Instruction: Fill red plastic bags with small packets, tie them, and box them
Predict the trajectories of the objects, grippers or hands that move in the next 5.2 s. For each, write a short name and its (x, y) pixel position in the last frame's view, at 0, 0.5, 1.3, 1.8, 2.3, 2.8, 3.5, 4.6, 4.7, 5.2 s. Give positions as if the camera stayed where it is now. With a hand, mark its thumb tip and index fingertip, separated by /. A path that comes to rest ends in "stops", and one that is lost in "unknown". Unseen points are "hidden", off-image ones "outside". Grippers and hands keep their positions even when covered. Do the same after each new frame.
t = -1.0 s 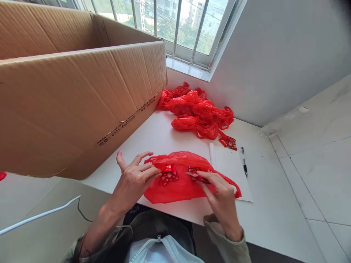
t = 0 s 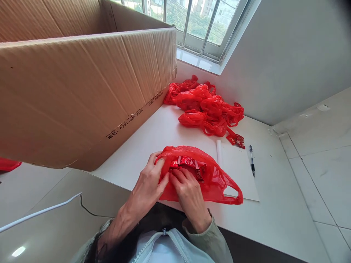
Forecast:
small red patterned packet: (175, 167) (178, 171) (183, 179) (181, 176) (182, 171) (186, 171) (186, 171) hidden hidden hidden
left hand: (164, 171)/(174, 158) (163, 170)/(173, 159) (164, 172)/(175, 160) (164, 173)/(175, 160) (167, 171)/(177, 158) (169, 173)/(179, 168) (180, 190)/(184, 182) (165, 161)/(169, 162) (164, 159)/(168, 162) (171, 166)/(176, 157)
right hand: (175, 182)/(168, 174) (183, 179)/(176, 170) (192, 184)/(186, 182) (191, 184)/(185, 183) (199, 176)/(190, 168) (205, 178)/(206, 175) (194, 188)/(189, 183) (213, 173)/(208, 165) (217, 171)/(209, 166) (215, 163)/(209, 166)

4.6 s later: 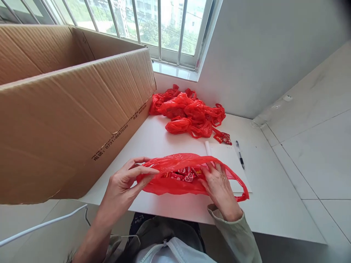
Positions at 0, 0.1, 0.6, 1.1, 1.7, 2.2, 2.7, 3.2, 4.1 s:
red plastic bag: (184, 175) (184, 175) (185, 177) (185, 180) (172, 164) (166, 170) (178, 176) (178, 184) (181, 189)
left hand: (154, 174)/(158, 175) (153, 173)/(158, 175) (160, 179)/(164, 168) (150, 187)/(150, 169) (115, 126)/(98, 101) (157, 196)/(153, 146) (192, 163)/(183, 142) (188, 147)/(179, 166) (182, 158)/(182, 167)
right hand: (206, 175)/(201, 169) (209, 173)/(202, 170) (206, 166)/(201, 169) (228, 181)/(227, 175) (248, 128)/(252, 113) (223, 156)/(215, 148) (221, 141)/(213, 140) (190, 149)/(185, 147) (186, 160)/(175, 158)

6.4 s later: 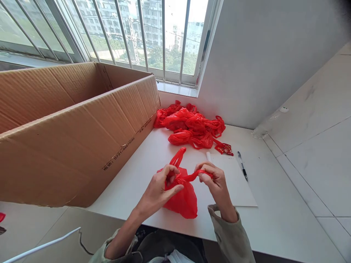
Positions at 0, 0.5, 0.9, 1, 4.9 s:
red plastic bag: (181, 194) (186, 202) (181, 191) (178, 190) (88, 130)
left hand: (182, 185)/(178, 180) (181, 182)/(179, 190) (178, 181)/(172, 186) (178, 185)/(169, 186) unknown
right hand: (196, 175)/(198, 183) (184, 177)/(175, 176) (194, 186)/(188, 192) (193, 196)/(189, 203) (66, 98)/(63, 98)

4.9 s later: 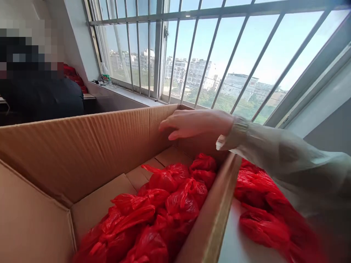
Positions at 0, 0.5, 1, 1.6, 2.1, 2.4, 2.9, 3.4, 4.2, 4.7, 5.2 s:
red plastic bag: (263, 226) (263, 226) outside outside outside hidden hidden hidden hidden outside outside
right hand: (171, 139)/(164, 136) (281, 245)/(271, 213) outside outside unknown

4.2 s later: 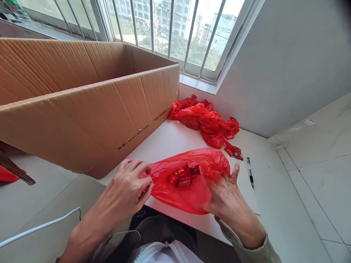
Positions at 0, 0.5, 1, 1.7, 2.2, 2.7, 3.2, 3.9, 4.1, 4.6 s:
red plastic bag: (186, 179) (188, 177) (189, 177) (184, 178) (183, 179) (190, 177) (189, 172) (186, 171) (190, 169) (189, 171)
left hand: (154, 182)/(150, 191) (165, 188)/(162, 196) (163, 188)/(164, 180) (172, 188)/(175, 168) (166, 185)/(169, 168) (177, 188)/(181, 175) (169, 177)/(179, 175) (147, 173)/(163, 169) (153, 171)/(165, 166) (163, 173)/(167, 170)
right hand: (198, 197)/(196, 169) (203, 187)/(202, 168) (204, 186)/(212, 198) (187, 187)/(186, 187) (189, 183)/(188, 185) (203, 190)/(200, 174) (208, 173)/(203, 175) (192, 172)/(185, 167) (197, 170)/(190, 167) (202, 180)/(200, 165)

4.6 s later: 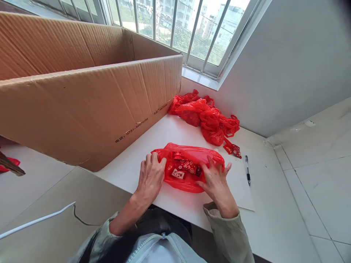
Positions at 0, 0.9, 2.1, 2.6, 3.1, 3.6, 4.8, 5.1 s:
red plastic bag: (188, 167) (188, 165) (190, 166) (190, 166) (189, 168) (184, 170) (206, 168) (211, 172)
left hand: (161, 168)/(165, 165) (161, 158)/(154, 151) (165, 169)/(161, 164) (164, 166)/(159, 158) (167, 179)/(159, 157) (162, 187)/(157, 158) (190, 184)/(203, 148) (204, 170)/(209, 145)
right hand: (200, 176)/(199, 161) (184, 168)/(182, 163) (189, 151)/(183, 152) (196, 159)/(189, 152) (212, 160)/(217, 146) (210, 163)/(199, 149) (251, 144)/(243, 140) (269, 153)/(265, 145)

